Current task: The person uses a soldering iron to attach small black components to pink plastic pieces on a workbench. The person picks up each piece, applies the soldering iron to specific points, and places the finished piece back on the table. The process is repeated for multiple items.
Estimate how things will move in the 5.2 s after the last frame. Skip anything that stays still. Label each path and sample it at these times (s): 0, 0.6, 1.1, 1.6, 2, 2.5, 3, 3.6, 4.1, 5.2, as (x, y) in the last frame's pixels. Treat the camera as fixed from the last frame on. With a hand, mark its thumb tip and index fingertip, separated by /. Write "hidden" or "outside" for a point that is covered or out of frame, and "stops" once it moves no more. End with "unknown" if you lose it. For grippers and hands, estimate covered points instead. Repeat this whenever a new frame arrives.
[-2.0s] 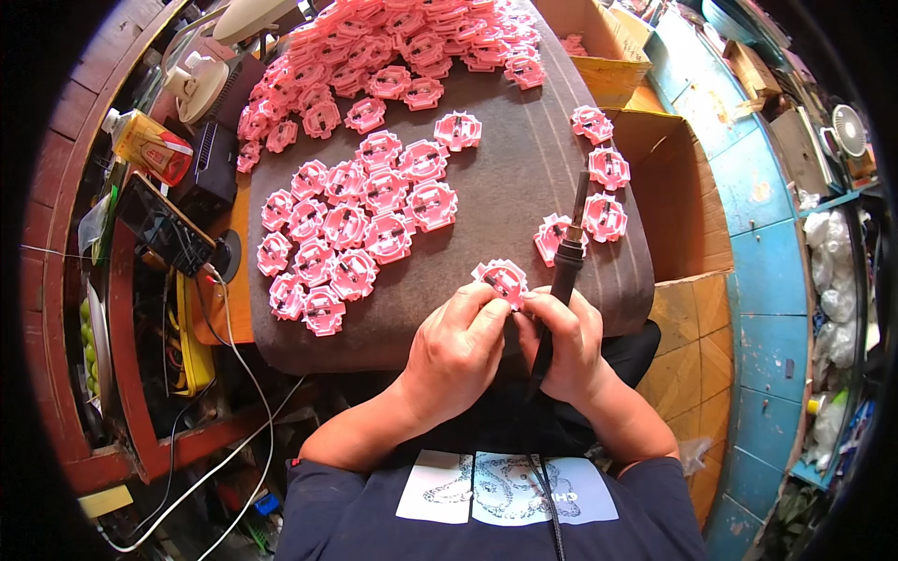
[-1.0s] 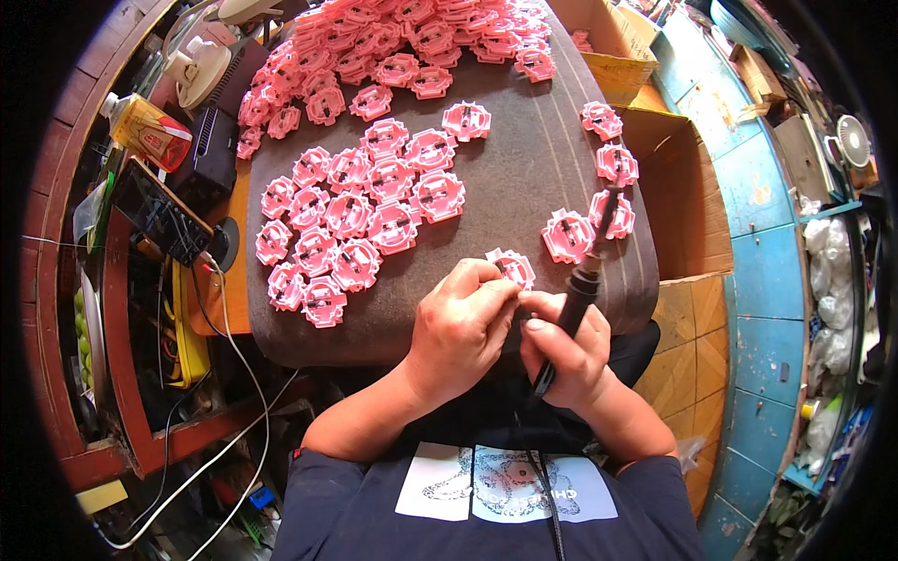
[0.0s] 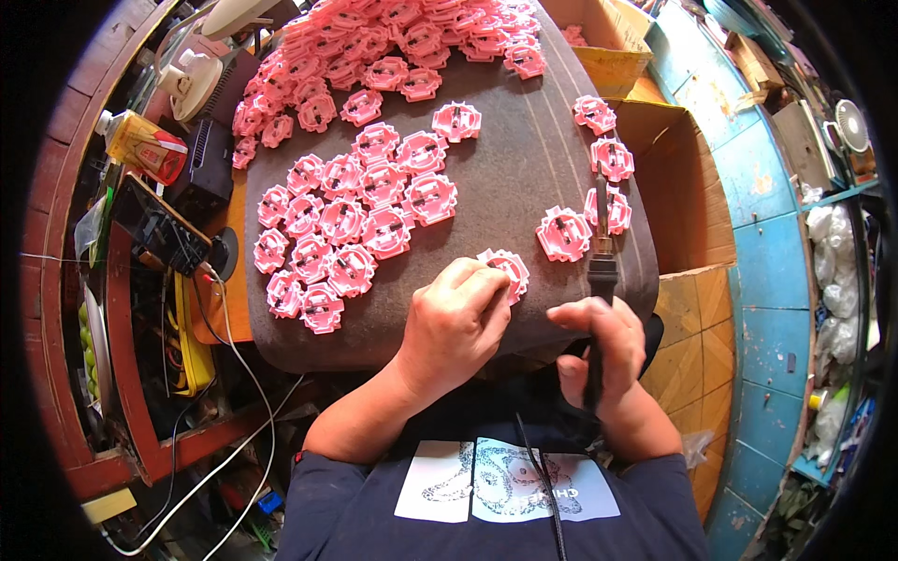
black soldering iron: (602, 273) (573, 345) (569, 348) (574, 345) (594, 289) (614, 369) (599, 398) (613, 236) (553, 225) (600, 244)
pink plastic piece: (504, 275) (505, 275) (506, 275) (506, 275) (506, 274) (503, 277) (497, 280) (502, 275) (498, 267) (554, 227)
pink plastic piece: (431, 198) (431, 198) (431, 198) (431, 198) (431, 198) (431, 198) (431, 198) (431, 198) (431, 198) (503, 276)
left hand: (505, 292)/(508, 280) (501, 293)/(504, 284) (502, 293)/(507, 285) (504, 292)/(507, 284) (504, 290)/(504, 283) (487, 297)/(491, 287) (483, 295)/(488, 286) (505, 292)/(506, 283) (503, 294)/(509, 282) (502, 313)/(504, 294)
right hand: (546, 365)/(581, 299) (571, 397)/(579, 363) (567, 396)/(575, 364) (572, 396)/(580, 362) (569, 362)/(583, 326) (652, 540)/(665, 499) (641, 556)/(655, 529) (534, 310)/(557, 293) (510, 303)/(507, 275) (527, 299)/(534, 292)

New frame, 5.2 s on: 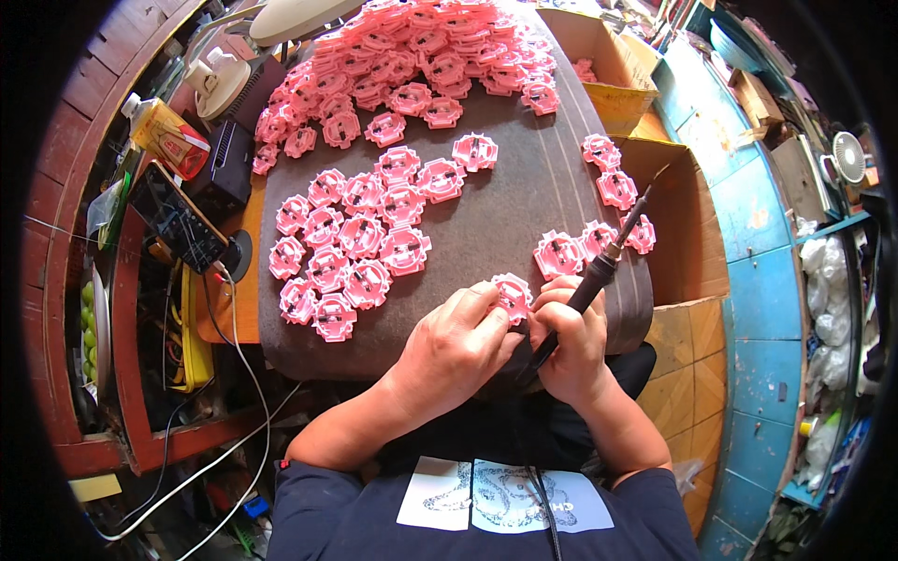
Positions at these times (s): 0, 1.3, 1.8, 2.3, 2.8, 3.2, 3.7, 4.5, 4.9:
black soldering iron: (599, 272) (584, 295) (623, 299) (580, 352) (570, 363) (564, 366) (560, 366) (561, 365) (580, 352)
left hand: (505, 333)/(508, 315) (503, 316)/(512, 298) stops
right hand: (529, 321)/(537, 314) (515, 341)/(520, 328) (546, 379)/(578, 330) (571, 402)/(590, 368) (563, 408)/(581, 376) (557, 410)/(574, 379) (555, 407)/(571, 379) (556, 406)/(571, 378) (570, 401)/(591, 369)

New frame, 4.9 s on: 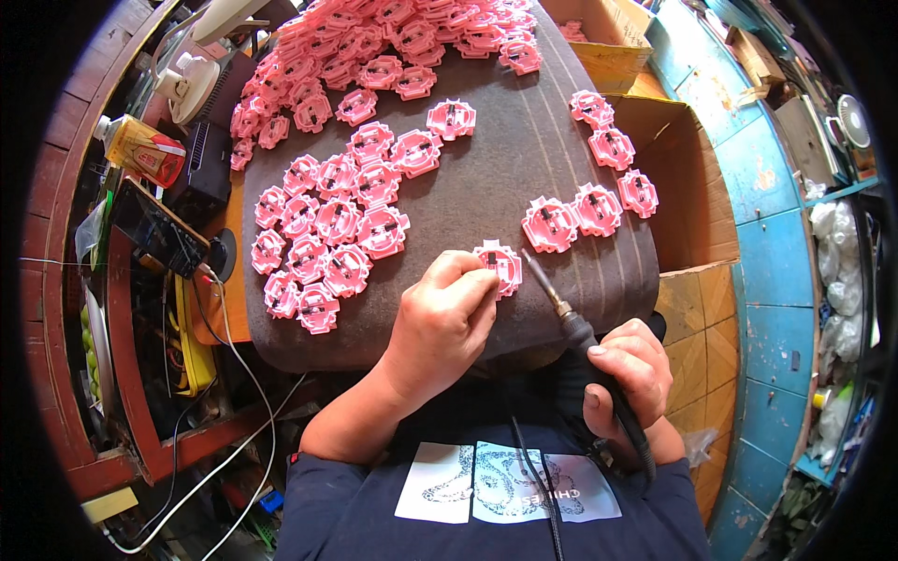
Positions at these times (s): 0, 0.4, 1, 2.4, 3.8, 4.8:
black soldering iron: (578, 332) (616, 281) (556, 220) (569, 204) (563, 242) (564, 260)
pink plastic piece: (550, 224) (550, 224) (550, 224) (555, 212) (572, 211) (572, 211)
pink plastic piece: (497, 268) (497, 268) (497, 267) (509, 249) (521, 224) (521, 224)
pink plastic piece: (382, 231) (382, 231) (382, 231) (387, 230) (484, 269) (486, 268)
pink plastic piece: (596, 209) (596, 209) (596, 209) (606, 208) (618, 206) (618, 206)
left hand: (493, 293)/(494, 281) (489, 294)/(495, 282) (497, 296)/(499, 279) (393, 260)/(387, 233) (487, 312)/(498, 291) (486, 295)/(493, 279)
right hand: (569, 387)/(592, 352) (564, 346)/(575, 324) (504, 301)/(507, 249) (516, 277)/(519, 230) (505, 307)/(513, 290) (496, 314)/(504, 299)

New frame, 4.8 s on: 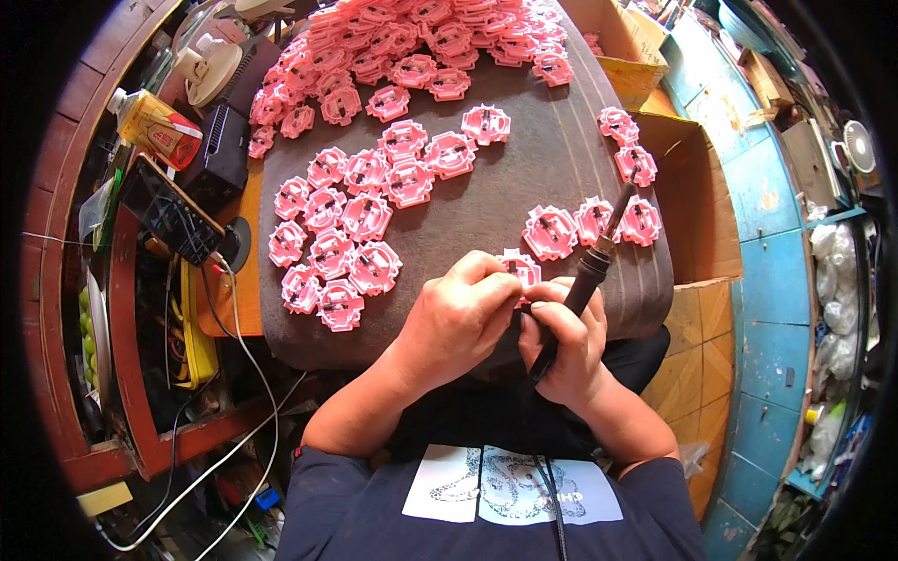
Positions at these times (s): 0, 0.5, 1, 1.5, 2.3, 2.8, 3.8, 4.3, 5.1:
black soldering iron: (591, 269) (629, 298) (582, 355) (575, 354) (600, 332) (599, 267) (594, 263) (593, 263) (597, 240)
right hand: (521, 319)/(534, 305) (601, 415)/(639, 327) (576, 399)/(590, 373) (572, 397)/(583, 371) (582, 382)/(603, 354) (561, 323)/(572, 302) (554, 318)/(567, 295) (553, 319)/(565, 295) (538, 314)/(567, 270)

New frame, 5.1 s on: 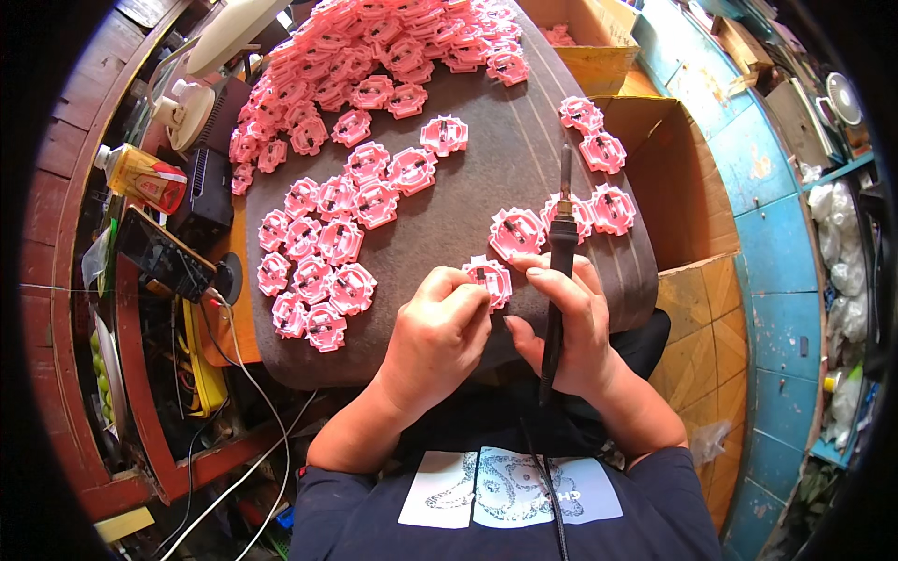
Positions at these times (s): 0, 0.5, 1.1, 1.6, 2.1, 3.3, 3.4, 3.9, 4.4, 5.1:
black soldering iron: (563, 236) (494, 208) (629, 128) (547, 228) (545, 224) (580, 271) (575, 282) (558, 343) (557, 344) (582, 313)
pink plastic piece: (443, 135) (450, 133) (504, 218) (492, 273) stops
pink plastic piece: (603, 153) (603, 153) (620, 168) hidden hidden hidden hidden hidden hidden hidden
left hand: (484, 308)/(486, 296) (442, 179)/(438, 147) (500, 236)/(494, 219) (494, 304)/(500, 263) (498, 303)/(506, 282) (492, 292)/(497, 281) stops
right hand: (514, 317)/(531, 271) (464, 298)/(463, 237) (610, 175)/(606, 136) (513, 305)/(514, 267) (513, 300)/(514, 261) (544, 357)/(569, 291) (552, 378)/(585, 294) (562, 390)/(570, 355) (564, 387)/(570, 354) (576, 375)/(600, 323)

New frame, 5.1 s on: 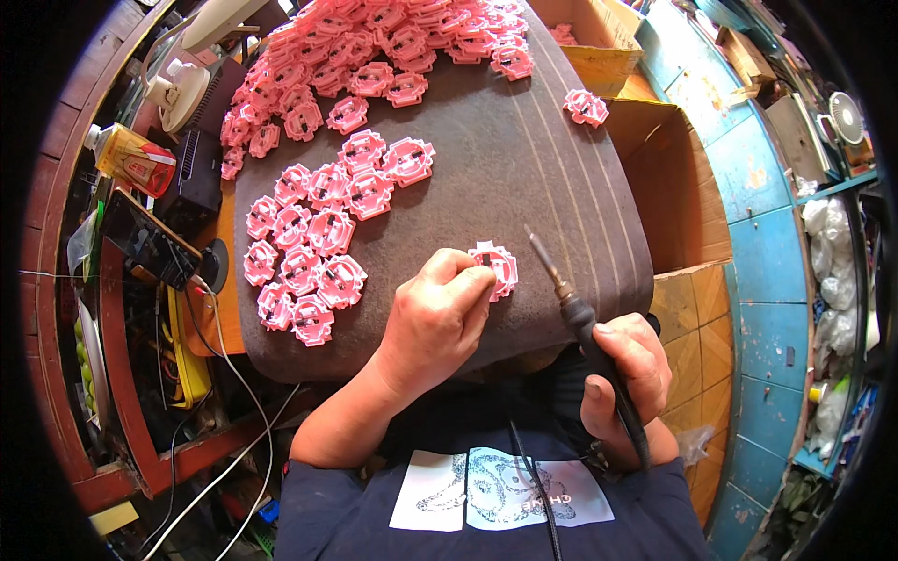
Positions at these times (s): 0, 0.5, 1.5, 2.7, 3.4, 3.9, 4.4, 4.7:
black soldering iron: (579, 316) (582, 238) (538, 212) (536, 212) (543, 201) (625, 229) (579, 245) (560, 233)
pink plastic piece: (492, 269) (493, 270) (496, 267) (494, 268) (498, 255) (564, 212) stops
pink plastic piece: (408, 161) (408, 161) (408, 161) (408, 161) (448, 195) (479, 223) (494, 265) (497, 265)
left hand: (488, 289)/(491, 280) (490, 290)/(494, 279) (491, 290)/(496, 274) (490, 288)/(494, 277) (419, 165)/(409, 158) (490, 261)/(479, 216) (478, 306)/(483, 268) (494, 309)/(503, 270)
right hand: (571, 379)/(598, 327) (528, 313)/(543, 281) (489, 303)/(502, 249) (488, 302)/(503, 250) (498, 281)/(510, 231) (554, 292)/(579, 260) (512, 311)/(535, 283) (509, 298)/(514, 274)

